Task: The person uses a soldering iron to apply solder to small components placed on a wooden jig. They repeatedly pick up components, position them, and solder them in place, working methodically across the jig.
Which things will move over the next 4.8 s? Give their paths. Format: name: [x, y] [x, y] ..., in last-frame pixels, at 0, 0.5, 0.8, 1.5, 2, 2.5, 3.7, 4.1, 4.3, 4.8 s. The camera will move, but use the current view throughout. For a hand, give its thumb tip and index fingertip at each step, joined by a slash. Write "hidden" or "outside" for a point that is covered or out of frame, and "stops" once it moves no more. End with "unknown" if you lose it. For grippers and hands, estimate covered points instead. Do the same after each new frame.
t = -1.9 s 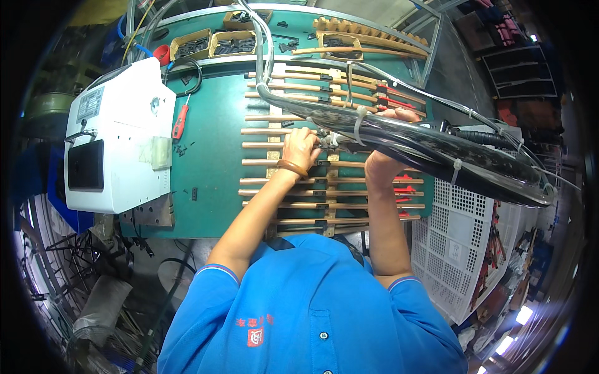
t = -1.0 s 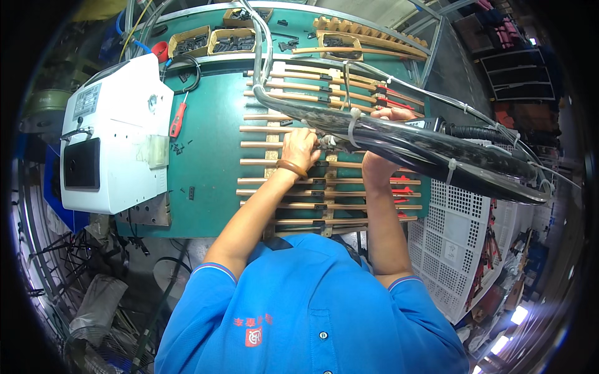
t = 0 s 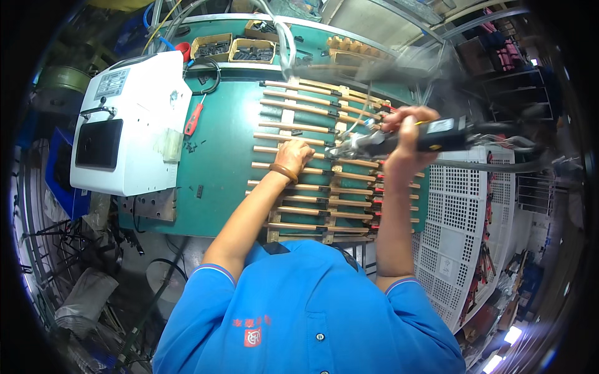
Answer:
black corded electric screwdriver: [404, 139] [409, 129] [401, 125] [397, 128] [390, 124] [378, 125] [400, 109] stops
left hand: [311, 157]/[313, 153] [324, 149]/[324, 140] [323, 149]/[322, 143] [318, 151]/[320, 143] [317, 146]/[321, 139] [311, 144]/[311, 138] [324, 133]/[322, 125] [324, 134]/[321, 130] [325, 136]/[320, 132] [326, 133]/[323, 128]
right hand: [405, 122]/[415, 111] [405, 113]/[415, 107] [388, 113]/[399, 107] [387, 112]/[399, 106] [380, 111]/[389, 105] [365, 114]/[373, 110] [389, 97]/[400, 90] stops

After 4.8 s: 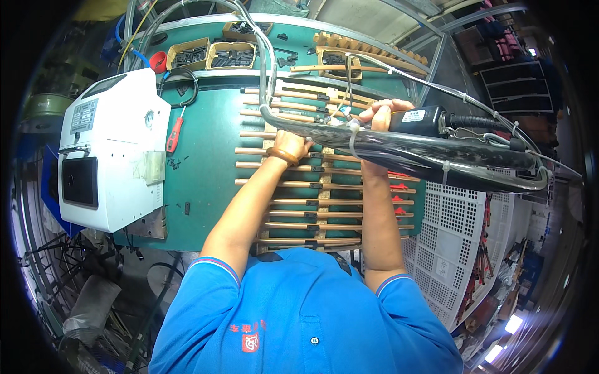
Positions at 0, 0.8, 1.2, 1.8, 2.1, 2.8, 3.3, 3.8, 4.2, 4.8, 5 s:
black corded electric screwdriver: [393, 123] [383, 112] [373, 117] [414, 82] [404, 85] [386, 86] [377, 90] [365, 87] [414, 77] [392, 75] [390, 77]
left hand: [315, 139]/[312, 133] [311, 140]/[310, 129] [303, 140]/[298, 138] [311, 123]/[314, 114] [314, 126]/[311, 114] [309, 122]/[315, 116] [303, 124]/[302, 117] [304, 121]/[302, 119] [307, 110]/[309, 102] [313, 111]/[315, 108] [316, 114]/[316, 110]
right hand: [383, 109]/[393, 100] [373, 98]/[383, 92] [361, 100]/[369, 96] [410, 58]/[424, 52] [391, 73]/[403, 64] [374, 77]/[382, 68] [361, 76]/[374, 69] [350, 77]/[363, 70] [417, 54]/[426, 46] [386, 64]/[392, 58] [382, 63]/[390, 58]

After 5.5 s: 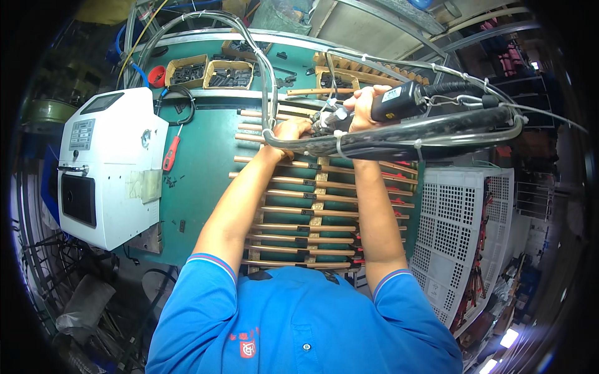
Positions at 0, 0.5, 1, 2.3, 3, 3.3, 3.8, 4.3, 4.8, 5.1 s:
black corded electric screwdriver: [374, 107] [362, 104] [396, 90] [371, 87] [363, 83] [348, 94] [363, 81] [353, 93] [422, 52] [424, 48]
left hand: [305, 140]/[310, 132] [299, 138]/[300, 132] [309, 128]/[312, 116] [306, 126]/[307, 118] [302, 123]/[301, 119] [301, 124]/[301, 119] [303, 122]/[305, 116] [300, 125]/[300, 119] [298, 126]/[298, 120] [292, 127]/[292, 122]
right hand: [358, 97]/[372, 88] [350, 98]/[358, 91] [392, 82]/[401, 78] [352, 77]/[365, 69] [340, 77]/[345, 74] [329, 86]/[335, 85] [341, 77]/[350, 69] [332, 94]/[339, 88] [414, 32]/[423, 25] [411, 33]/[420, 31]

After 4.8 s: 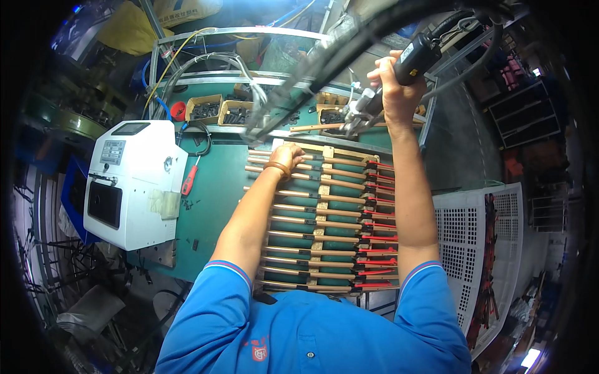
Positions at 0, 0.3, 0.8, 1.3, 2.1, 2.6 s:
black corded electric screwdriver: [393, 79] [402, 75] [395, 56] [383, 59] [372, 61] [366, 62]
bunch of wooden rods with red and black fittings: [321, 221] [321, 221] [321, 221] [321, 221] [323, 237] [327, 233]
left hand: [303, 159]/[302, 154] [298, 161]/[297, 156] [299, 160]/[299, 154] [295, 157]/[296, 151] [329, 278]/[332, 276] [328, 265]/[329, 263]
right hand: [382, 63]/[392, 54] [388, 63]/[397, 60] [385, 49]/[391, 53] [373, 78]/[394, 71] [342, 181]/[336, 150] [350, 176]/[338, 148]

